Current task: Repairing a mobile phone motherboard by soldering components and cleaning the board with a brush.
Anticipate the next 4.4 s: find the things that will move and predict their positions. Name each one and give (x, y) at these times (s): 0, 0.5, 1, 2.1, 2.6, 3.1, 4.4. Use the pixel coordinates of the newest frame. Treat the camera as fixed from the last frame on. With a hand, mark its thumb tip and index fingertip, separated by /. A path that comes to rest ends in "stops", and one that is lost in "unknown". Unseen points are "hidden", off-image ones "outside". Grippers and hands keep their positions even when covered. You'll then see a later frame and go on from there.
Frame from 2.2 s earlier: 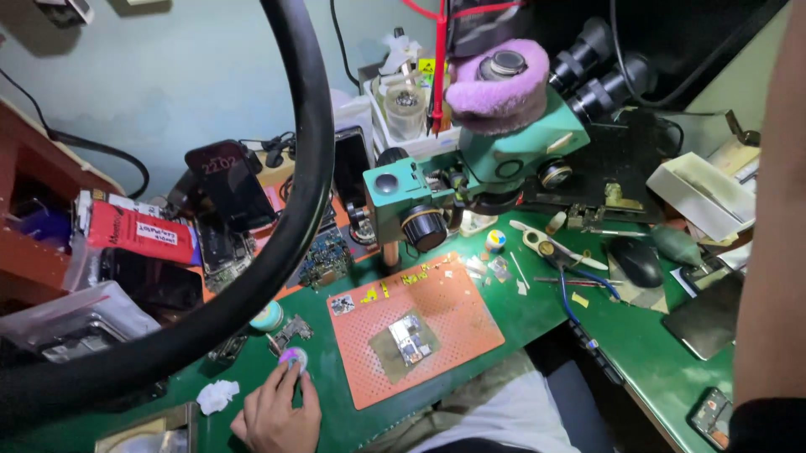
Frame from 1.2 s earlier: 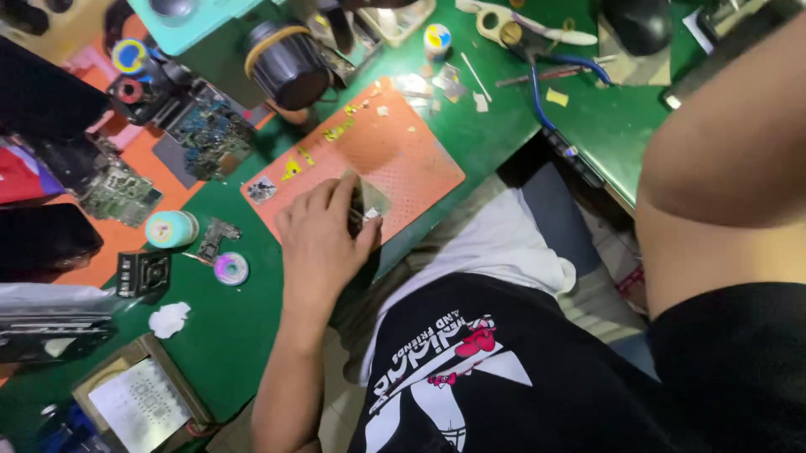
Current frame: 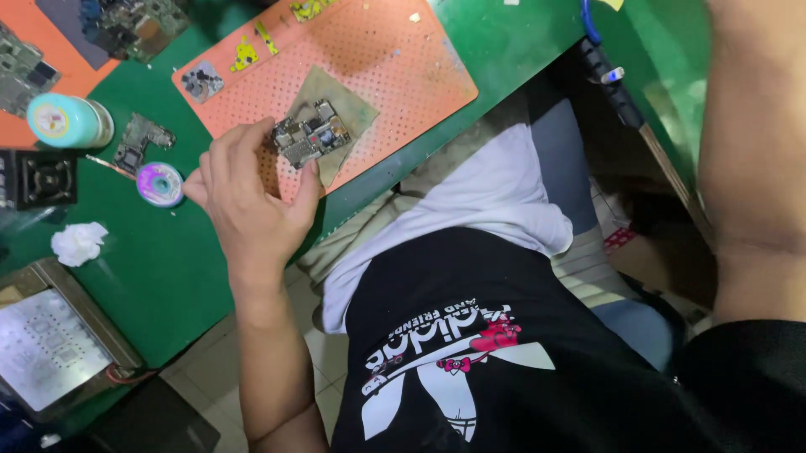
phone motherboard with silver shields: (310, 133) (298, 136) (281, 151) (275, 143) (274, 144) (276, 142) (282, 143)
purple and white toothbrush: hidden hidden hidden (404, 148) (387, 153) stops
left hand: (311, 164)/(270, 124) (299, 164)/(257, 130) (285, 181)/(241, 151) (275, 171)/(242, 143) (271, 171)/(243, 141) (275, 170)/(245, 141) (279, 178)/(244, 140)

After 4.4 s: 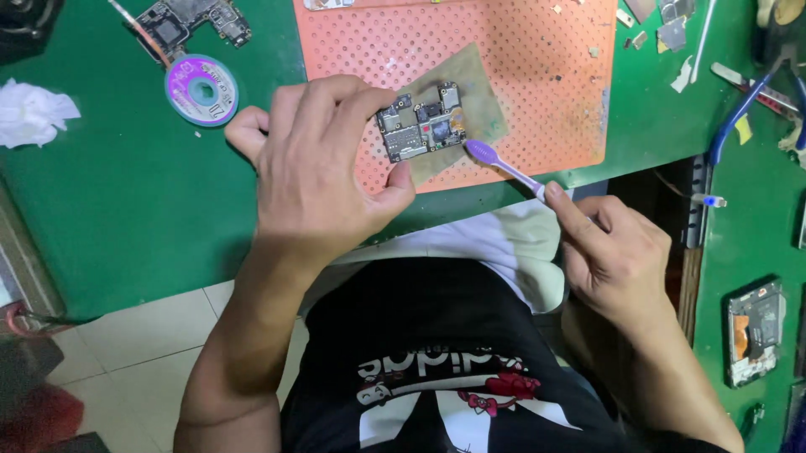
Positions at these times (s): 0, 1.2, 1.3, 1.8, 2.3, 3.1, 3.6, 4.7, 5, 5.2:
phone motherboard with silver shields: (422, 123) (426, 128) (427, 129) (453, 132) (466, 137) (454, 111) (429, 104) (409, 119) stops
purple and white toothbrush: (529, 182) (567, 190) (650, 175) outside (783, 185) (762, 195) stops
blue-handled cutting pliers: (771, 76) (771, 76) (771, 76) (771, 76) (771, 76) (796, 71) outside hidden hidden hidden
stained olive square pad: (447, 116) (447, 116) (447, 116) (447, 116) (447, 116) (442, 98) (436, 103) stops
left hand: (403, 165)/(390, 102) (405, 169)/(396, 107) (404, 170)/(395, 108) (455, 178)/(428, 104) (405, 133)/(427, 58) (430, 151)/(469, 69) (404, 146)/(438, 44) (377, 156)/(432, 23) (376, 156)/(437, 21) (381, 160)/(432, 28)
right hand: (585, 217)/(547, 189) (614, 226)/(589, 199) (656, 220)/(652, 195) outside (784, 223)/(792, 221) outside outside outside unknown

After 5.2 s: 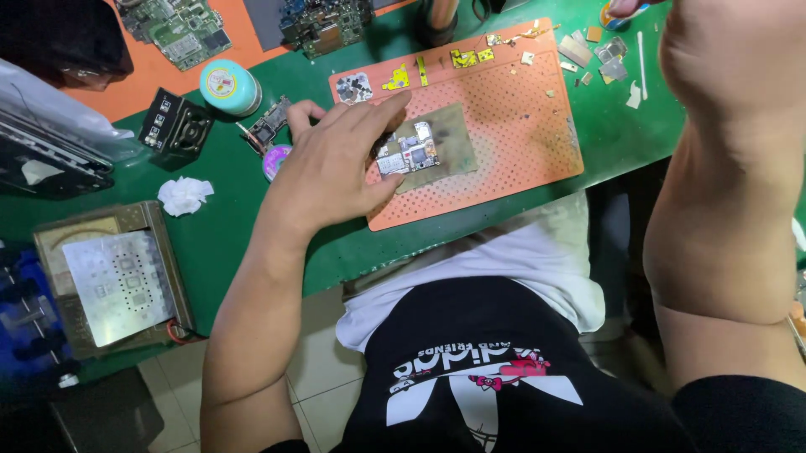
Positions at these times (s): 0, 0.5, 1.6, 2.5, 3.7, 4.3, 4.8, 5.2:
phone motherboard with silver shields: (407, 150) (385, 138) hidden (376, 115) (382, 101) stops
metal tweezers: (705, 81) (705, 81) (633, 106) (587, 154) (561, 166) (567, 162) (557, 171) (508, 224)
stained olive square pad: (433, 146) (433, 146) (446, 157) stops
left hand: (394, 181)/(411, 97) (373, 166)/(380, 85) (447, 156)/(439, 122) (380, 134)/(382, 91) (420, 134)/(424, 160) (437, 180)/(446, 153) (455, 169)/(417, 181) (460, 176)/(461, 185)

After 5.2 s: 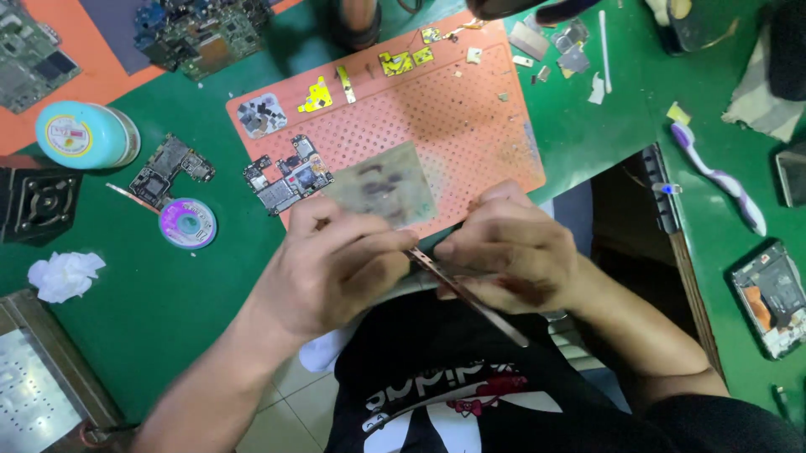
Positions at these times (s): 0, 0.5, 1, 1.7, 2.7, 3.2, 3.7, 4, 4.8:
metal tweezers: (463, 294) (270, 243) (295, 229) (307, 236) (293, 242) (288, 252) (215, 300) (287, 306) (293, 332)
white and black folding magnifier: (686, 15) (686, 15) (686, 15) (458, 190) (415, 209) (642, 80) (715, 73) (707, 71) (707, 71)
left hand: (399, 251)/(401, 259) (354, 215)/(328, 199) (358, 221)/(333, 212) (356, 225)/(329, 225) (346, 218)/(319, 222) (349, 224)/(321, 229) (313, 251)/(252, 262) (344, 274)/(303, 276) (338, 304)/(305, 312)
right hand: (455, 278)/(460, 244) (684, 50)/(709, 29) (731, 80)/(754, 54) (476, 185)/(495, 146) (415, 234)/(437, 196) (625, 129)/(638, 112) (708, 92)/(732, 83) (655, 47)/(697, 16) outside/(794, 7)

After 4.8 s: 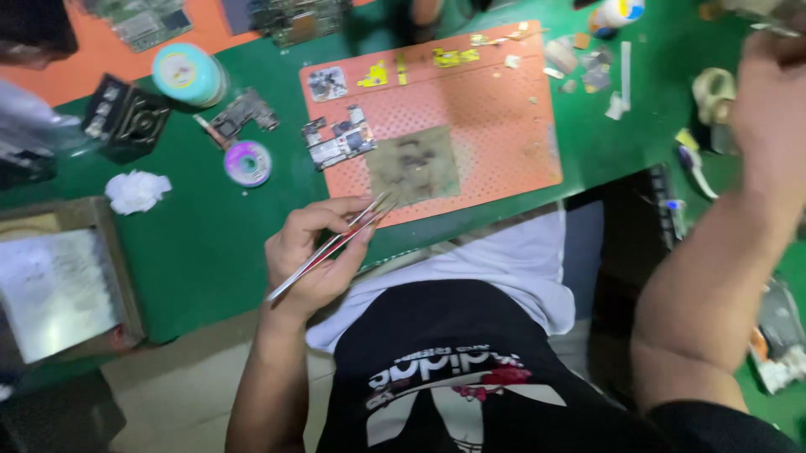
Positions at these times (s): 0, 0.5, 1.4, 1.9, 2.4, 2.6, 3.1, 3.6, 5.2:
metal tweezers: (330, 247) (334, 236) (353, 190) (350, 200) (352, 202) (352, 202) (351, 201) (353, 198) (363, 201)
small needle-tip flux bottle: hidden hidden (477, 188) (476, 190) (473, 190) (472, 191) (474, 189) (624, 124) (659, 20)
left hand: (371, 232)/(343, 229) (371, 222)/(343, 217) (385, 180)/(355, 169) (386, 189)/(364, 172) (387, 192)/(364, 174) (388, 192)/(365, 173) (387, 190)/(364, 174) (393, 187)/(374, 166) (384, 198)/(381, 183)
right hand: (780, 31)/(786, 48) (690, 21)/(696, 44) (464, 182)/(471, 161) (460, 183)/(467, 162) (459, 182)/(464, 163) (458, 181)/(463, 164) (459, 180)/(463, 163) (596, 120)/(639, 101) unknown

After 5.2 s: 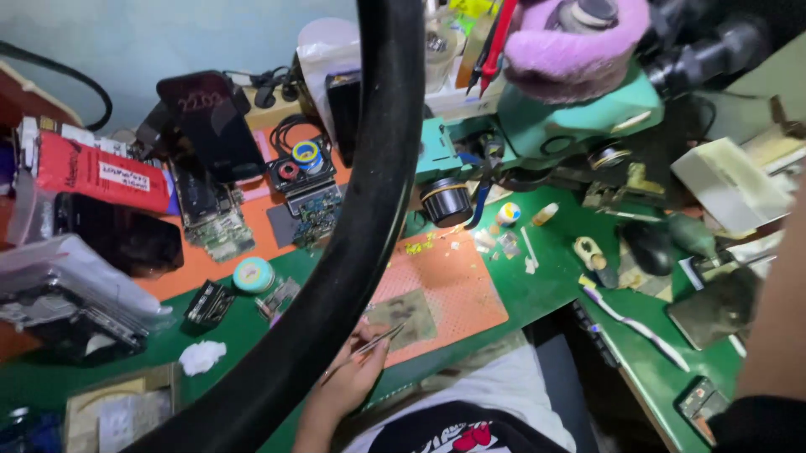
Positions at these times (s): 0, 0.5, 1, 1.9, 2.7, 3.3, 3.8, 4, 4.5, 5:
metal tweezers: (368, 346) (368, 338) (358, 340) (352, 346) stops
green-handled soldering iron: hidden hidden (448, 337) (445, 342) (431, 341) stops
left hand: (382, 342)/(379, 332) (386, 334)/(373, 332) (379, 332)/(368, 326) (373, 328)/(365, 319) stops

